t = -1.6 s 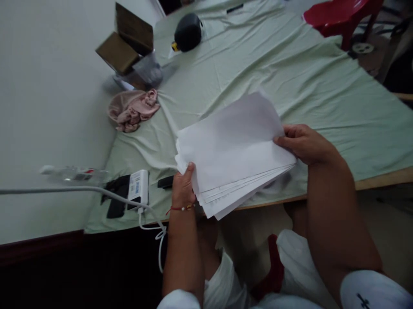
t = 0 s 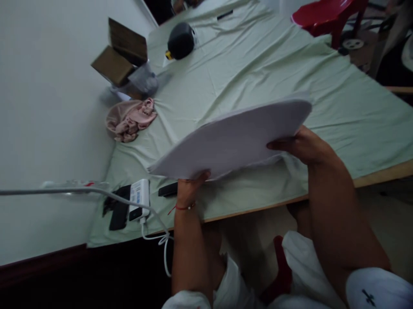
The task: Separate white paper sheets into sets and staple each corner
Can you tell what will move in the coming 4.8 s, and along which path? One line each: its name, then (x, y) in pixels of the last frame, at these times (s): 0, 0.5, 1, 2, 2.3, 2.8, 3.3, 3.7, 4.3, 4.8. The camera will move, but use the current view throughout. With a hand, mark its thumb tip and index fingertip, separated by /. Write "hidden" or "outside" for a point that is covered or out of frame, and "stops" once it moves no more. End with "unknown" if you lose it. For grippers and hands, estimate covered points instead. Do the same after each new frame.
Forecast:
stack of white paper sheets: (234, 141) (223, 134) (221, 125) (212, 134) (202, 134) (220, 147) (221, 145) (229, 146) (222, 152) (221, 152)
black stapler: (170, 190) (170, 190) (170, 190) (170, 190) (170, 190) (170, 190) (170, 190) (170, 190) (177, 187) (178, 189)
left hand: (209, 171)/(200, 165) (202, 166)/(200, 162) (210, 177)/(200, 167) (206, 174)/(200, 172) (200, 174)/(194, 172) (202, 183)/(196, 179) (197, 181)/(194, 182) (149, 183)/(155, 182) (172, 181)/(177, 175) (177, 182)/(181, 173)
right hand: (266, 147)/(270, 139) (264, 139)/(277, 147) (264, 130)/(277, 143) (260, 124)/(269, 134) (258, 134)/(265, 139) (258, 143)/(264, 143) (254, 152)/(259, 152) (254, 151)/(258, 154) (246, 154)/(253, 159) (243, 154)/(244, 158)

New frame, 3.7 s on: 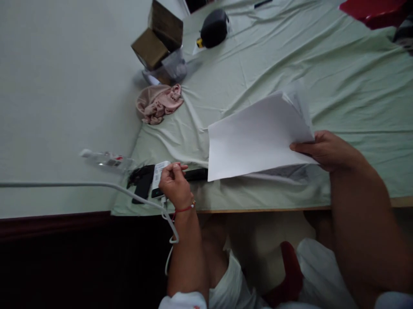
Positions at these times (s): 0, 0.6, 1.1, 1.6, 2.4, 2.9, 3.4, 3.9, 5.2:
stack of white paper sheets: (259, 139) (250, 144) (250, 143) (270, 110) (264, 128) (270, 117) (271, 125) (282, 114) (271, 131)
left hand: (175, 164)/(180, 165) (193, 167)/(198, 161) (198, 168)/(202, 161) (195, 160)/(197, 154) (216, 155)/(213, 159) (219, 153)/(222, 162) (216, 150)/(218, 152) (230, 150)/(222, 136) (240, 159)/(233, 153)
right hand: (287, 147)/(292, 151) (277, 149)/(285, 156) (273, 149)/(275, 153) (297, 127)/(305, 130) (306, 127)/(308, 125) (312, 122)/(317, 121) (319, 123)/(321, 120) (331, 127)/(333, 118) unknown

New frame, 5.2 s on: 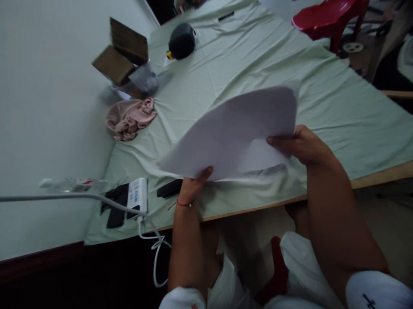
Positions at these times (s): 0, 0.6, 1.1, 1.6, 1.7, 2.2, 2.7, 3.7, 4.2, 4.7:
stack of white paper sheets: (237, 137) (236, 131) (203, 134) (206, 135) (210, 138) (218, 137) (221, 144) (216, 154) (227, 115) (218, 137)
left hand: (211, 168)/(206, 162) (214, 175)/(216, 184) (198, 177)/(195, 184) (195, 185)/(195, 188) (195, 186)/(195, 188) (191, 181)/(190, 183) (150, 181)/(151, 179) (176, 178)/(171, 170) (154, 177)/(163, 169) (191, 166)/(188, 163)

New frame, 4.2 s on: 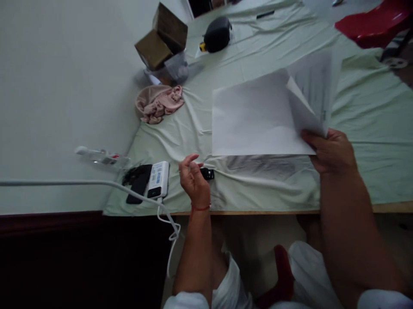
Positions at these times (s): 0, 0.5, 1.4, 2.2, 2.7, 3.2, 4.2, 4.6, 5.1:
stack of white paper sheets: (268, 113) (256, 133) (269, 123) (270, 122) (270, 127) (274, 123) (275, 122) (276, 120) (272, 132)
left hand: (190, 162)/(195, 155) (225, 158)/(219, 154) (233, 155)/(224, 158) (221, 152)/(222, 161) (217, 152)/(221, 161) (222, 153)/(222, 162) (227, 156)/(221, 164) (224, 156)/(220, 164) (224, 152)/(223, 154)
right hand: (299, 134)/(308, 132) (299, 142)/(303, 141) (304, 131)/(305, 131) (305, 132)/(307, 131) unknown

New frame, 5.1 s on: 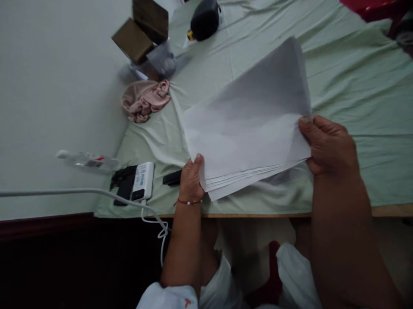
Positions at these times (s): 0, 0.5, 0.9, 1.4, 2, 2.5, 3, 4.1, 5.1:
stack of white paper sheets: (250, 129) (244, 113) (249, 127) (251, 130) (247, 129) (241, 131) (198, 134) (237, 132) (231, 144)
left hand: (200, 152)/(204, 154) (198, 156)/(189, 154) (208, 159)/(196, 153) (215, 165)/(204, 155) (214, 160)/(208, 155) (210, 167)/(206, 160) (183, 169)/(175, 156) (160, 167)/(173, 172) (179, 168)/(182, 161)
right hand: (296, 118)/(302, 131) (294, 133)/(302, 127) (290, 132)/(293, 125) (282, 145)/(291, 135) (291, 128)/(292, 138) (290, 116)/(297, 138) (267, 143)/(270, 151) (263, 149)/(269, 153) (255, 152)/(257, 157)

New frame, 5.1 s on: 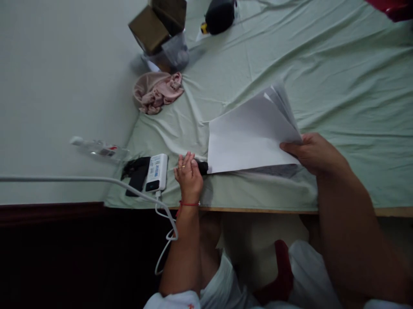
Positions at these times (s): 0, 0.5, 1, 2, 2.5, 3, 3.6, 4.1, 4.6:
stack of white paper sheets: (253, 137) (253, 139) (283, 90) (295, 116) (311, 106) (306, 106) (302, 115) (305, 123) (300, 115)
left hand: (194, 160)/(197, 154) (199, 161)/(202, 155) (194, 153)/(199, 148) (241, 149)/(231, 160) (248, 145)/(237, 159) (244, 156)/(233, 153) (243, 145)/(235, 155) (244, 143)/(239, 154) (248, 142)/(243, 146)
right hand: (278, 147)/(282, 152) (281, 140)/(282, 143) (314, 117)/(324, 117) (340, 119)/(344, 117) (350, 113)/(362, 119) (349, 116)/(361, 119) (340, 119)/(348, 120) (346, 120)/(353, 120) (359, 118)/(363, 109)

